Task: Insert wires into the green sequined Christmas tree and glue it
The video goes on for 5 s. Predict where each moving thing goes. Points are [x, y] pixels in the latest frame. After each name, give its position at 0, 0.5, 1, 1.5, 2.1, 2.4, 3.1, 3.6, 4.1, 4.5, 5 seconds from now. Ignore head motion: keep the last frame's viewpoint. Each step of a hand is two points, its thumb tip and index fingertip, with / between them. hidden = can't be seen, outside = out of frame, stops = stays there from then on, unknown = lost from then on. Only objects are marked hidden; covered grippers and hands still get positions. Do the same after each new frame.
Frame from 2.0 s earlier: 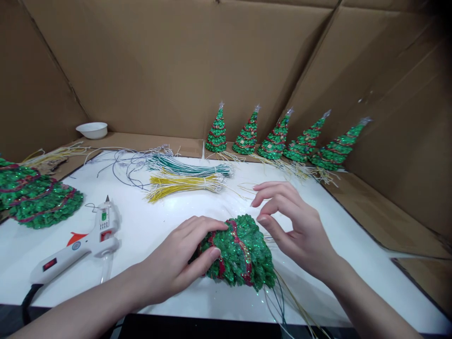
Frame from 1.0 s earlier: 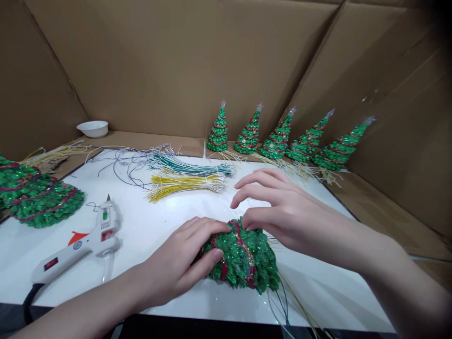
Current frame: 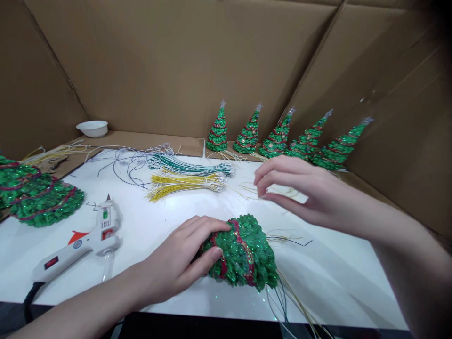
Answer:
right hand: [267, 193]/[264, 201] [283, 204]/[298, 205] [260, 205]/[266, 209] [260, 204]/[264, 210] [261, 203]/[264, 211] [263, 201]/[263, 204] [252, 211]/[247, 230] [257, 214]/[247, 230] [255, 216]/[241, 226] [251, 208]/[237, 217] [245, 216]/[242, 230]

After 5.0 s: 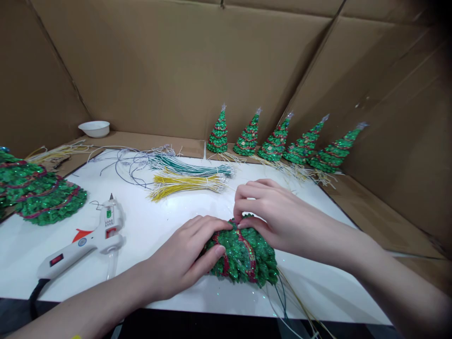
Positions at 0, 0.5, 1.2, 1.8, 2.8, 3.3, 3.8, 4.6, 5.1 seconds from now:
green sequined Christmas tree: [236, 250] [236, 250] [235, 252] [232, 253] [243, 259] [242, 259] [240, 257] stops
left hand: [222, 248]/[235, 233] [222, 248]/[235, 233] [222, 247]/[235, 232] [222, 244]/[235, 229] [244, 219]/[238, 226] [252, 232]/[243, 238] [239, 207]/[230, 215] [224, 197]/[213, 207] [211, 189]/[206, 190]
right hand: [247, 215]/[244, 229] [245, 218]/[242, 227] [254, 206]/[254, 216] [262, 205]/[279, 208] [274, 260]/[248, 207] [269, 270]/[243, 203] [268, 270]/[244, 197] [269, 271]/[243, 198] [262, 268]/[244, 195]

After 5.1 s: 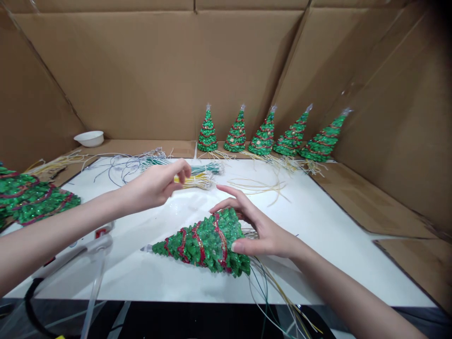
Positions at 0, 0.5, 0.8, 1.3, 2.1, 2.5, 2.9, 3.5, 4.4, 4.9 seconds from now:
left hand: [187, 184]/[185, 186] [200, 202]/[195, 206] [214, 226]/[218, 221] [221, 227]/[222, 235] [215, 223]/[215, 229] [209, 219]/[214, 228] [200, 201]/[194, 216] [208, 228]/[207, 225] [202, 210]/[206, 220] [200, 249]/[213, 218]
right hand: [230, 253]/[218, 187] [233, 276]/[224, 189] [234, 279]/[227, 188] [234, 279]/[227, 188] [233, 281]/[229, 187] [234, 285]/[230, 188] [236, 287]/[231, 189] [235, 284]/[231, 189] [238, 294]/[233, 203] [243, 277]/[232, 194]

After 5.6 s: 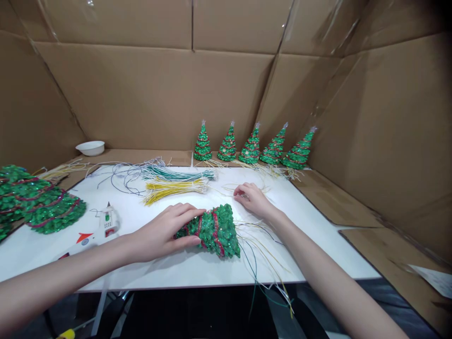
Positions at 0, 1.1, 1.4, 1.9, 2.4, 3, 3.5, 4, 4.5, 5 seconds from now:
green sequined Christmas tree: [208, 230] [206, 215] [201, 217] [201, 217] [201, 217] [201, 217] [205, 217] [208, 226] [213, 229] [213, 238]
yellow and white wire pair: [247, 192] [231, 189] [210, 200] [197, 192] [191, 187] [141, 142] [169, 158] [208, 206] [212, 213] [209, 224]
left hand: [200, 239]/[209, 215] [196, 217]/[201, 201] [203, 200]/[214, 197] [193, 187]/[203, 195] [193, 190]/[194, 210] [135, 129]/[153, 143] [172, 157]/[186, 164] [206, 202]/[204, 206] [211, 211]/[209, 214] [207, 222]/[206, 224]
right hand: [236, 197]/[235, 197] [229, 188]/[237, 183] [216, 199]/[224, 194] [214, 196]/[215, 188] [203, 193]/[208, 183] [211, 187]/[208, 181] [212, 206]/[206, 193] [221, 235]/[216, 203] [221, 246]/[223, 195] [227, 265]/[220, 205]

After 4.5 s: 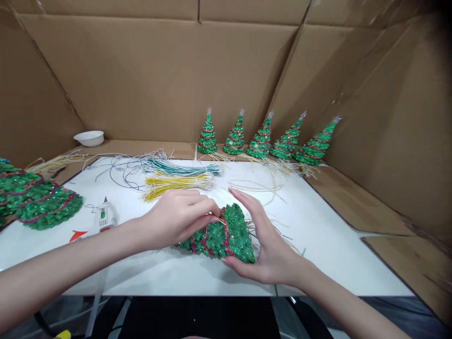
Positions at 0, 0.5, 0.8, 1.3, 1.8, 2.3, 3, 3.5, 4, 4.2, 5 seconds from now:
green sequined Christmas tree: [218, 235] [217, 246] [217, 248] [216, 244] [214, 244] [215, 250] [216, 252] stops
yellow and white wire pair: [218, 218] [214, 231] [213, 231] [212, 229] [215, 234] [218, 239] [224, 247] hidden hidden hidden hidden
left hand: [217, 217]/[214, 219] [212, 229]/[210, 230] [211, 231]/[210, 233] [211, 228]/[210, 228] [213, 233]/[212, 234] [218, 239]/[217, 242] [223, 246]/[215, 248] [221, 240]/[214, 248] [223, 242]/[219, 249] [228, 246]/[223, 251] [214, 244]/[240, 248]
right hand: [227, 256]/[231, 197] [233, 279]/[228, 210] [238, 284]/[229, 210] [234, 277]/[230, 218] [232, 275]/[229, 223] [239, 292]/[234, 218] [242, 309]/[234, 226] [255, 249]/[251, 258] [245, 258]/[243, 259] [241, 264]/[240, 261] [244, 248]/[241, 255]

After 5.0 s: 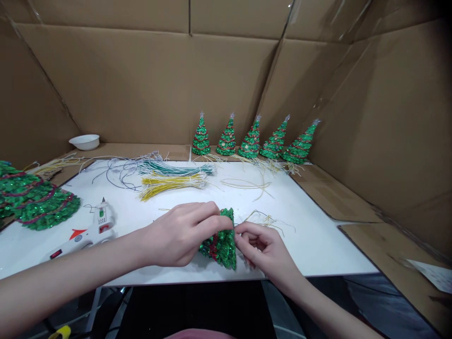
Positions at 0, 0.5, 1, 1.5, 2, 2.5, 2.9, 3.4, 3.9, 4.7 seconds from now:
yellow and white wire pair: hidden hidden hidden hidden [250, 228] [259, 235] [247, 240] [245, 243] [247, 244] [249, 245]
left hand: [206, 229]/[228, 231] [204, 229]/[231, 231] [209, 235]/[240, 233] [233, 255]/[248, 232] [228, 253]/[245, 229] [219, 244]/[224, 221] [212, 222]/[209, 227] [206, 220]/[208, 231] [209, 218]/[214, 233] [224, 220]/[208, 225]
right hand: [232, 234]/[231, 242] [228, 233]/[228, 235] [229, 232]/[229, 243] [228, 231]/[225, 233] [262, 236]/[266, 248] [283, 246]/[282, 252] [267, 254]/[258, 251] [230, 224]/[234, 243] [226, 225]/[224, 235] [226, 229]/[226, 238]

